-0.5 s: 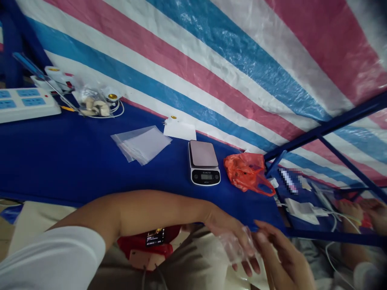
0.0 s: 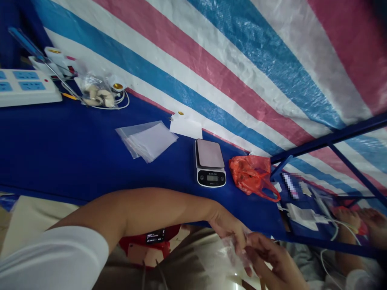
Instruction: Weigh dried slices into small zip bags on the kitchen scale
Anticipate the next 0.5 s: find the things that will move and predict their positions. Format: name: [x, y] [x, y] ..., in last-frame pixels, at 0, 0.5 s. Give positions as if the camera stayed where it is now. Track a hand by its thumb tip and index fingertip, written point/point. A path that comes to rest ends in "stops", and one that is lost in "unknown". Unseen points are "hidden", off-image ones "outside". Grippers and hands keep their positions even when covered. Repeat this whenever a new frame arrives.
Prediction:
single clear zip bag: [229, 254] [237, 255]

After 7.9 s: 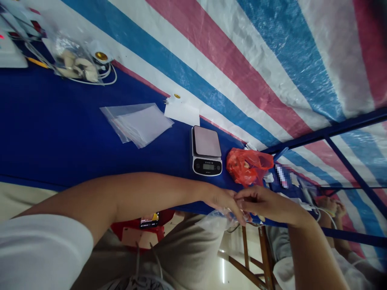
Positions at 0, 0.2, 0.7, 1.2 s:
single clear zip bag: [219, 221] [221, 218] [224, 212] [224, 206]
small pale dried slice: [236, 198] [210, 221] [215, 215] [216, 211]
pale dried slice: [261, 217] [259, 205] [244, 191] [244, 191]
left hand: [244, 231]/[250, 220] [245, 226]/[253, 215] [250, 214]/[252, 208] [247, 206]/[251, 204]
right hand: [236, 205]/[234, 212] [242, 192]/[243, 196] [247, 185]/[244, 181] [248, 187]/[245, 181]

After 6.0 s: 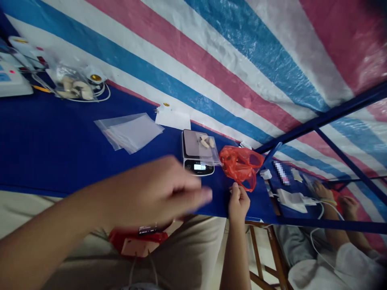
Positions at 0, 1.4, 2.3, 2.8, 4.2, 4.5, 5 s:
single clear zip bag: [209, 149] [199, 144] stops
broad pale dried slice: hidden [218, 157] [216, 162] [223, 180] stops
left hand: [205, 185]/[177, 195] [188, 124]/[181, 132] [186, 123]/[181, 131] [180, 118]/[176, 126] [180, 119]/[176, 128] stops
right hand: [235, 183]/[229, 190] [217, 149]/[212, 149] [217, 152]/[212, 155] [218, 169]/[217, 177] [223, 172]/[222, 174] [217, 172]/[222, 176] [225, 170]/[224, 177]

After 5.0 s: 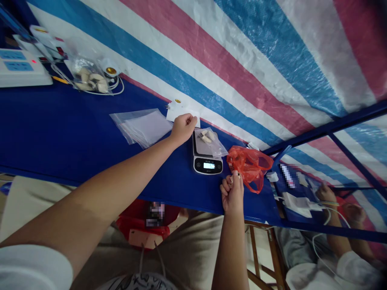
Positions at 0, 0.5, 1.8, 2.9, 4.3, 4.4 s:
single clear zip bag: [210, 143] [210, 143] [217, 147] [218, 147] [210, 137] [211, 136]
broad pale dried slice: [235, 179] [234, 179] [227, 176] [238, 174] [222, 160] [223, 160]
left hand: [195, 118]/[190, 127] [197, 118]/[191, 127] [219, 147]/[213, 145] [217, 144]/[213, 146] [214, 146]/[218, 142] [214, 145]/[218, 142]
right hand: [236, 171]/[234, 177] [238, 178]/[233, 173] [231, 175]/[229, 170] [244, 176]/[242, 169] [222, 159]/[226, 162] [222, 158]/[226, 162]

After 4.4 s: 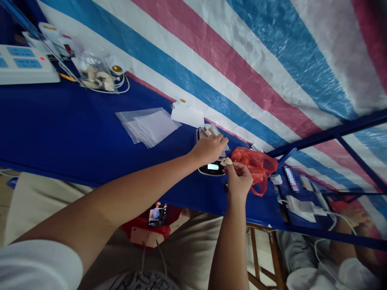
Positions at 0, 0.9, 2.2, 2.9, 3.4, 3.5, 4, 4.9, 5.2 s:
broad pale dried slice: [227, 161] [228, 150] hidden hidden hidden hidden hidden hidden hidden
pointed pale dried slice: [229, 187] [229, 187] [229, 187] [229, 178] [229, 171] [228, 168] [214, 149] stops
left hand: [218, 146]/[223, 143] [221, 149]/[226, 148] [198, 118]/[195, 124] [200, 121]/[197, 127] [201, 121]/[201, 125] [203, 123]/[203, 124] [203, 122]/[204, 123] [202, 121]/[191, 127] [201, 120]/[190, 126]
right hand: [227, 160]/[231, 163] [232, 148]/[233, 149] [226, 182]/[230, 181] [237, 180]/[236, 184] [232, 173]/[232, 169] [232, 170]/[233, 167] [229, 159]/[230, 161] [233, 173]/[239, 189] [237, 171]/[237, 183]

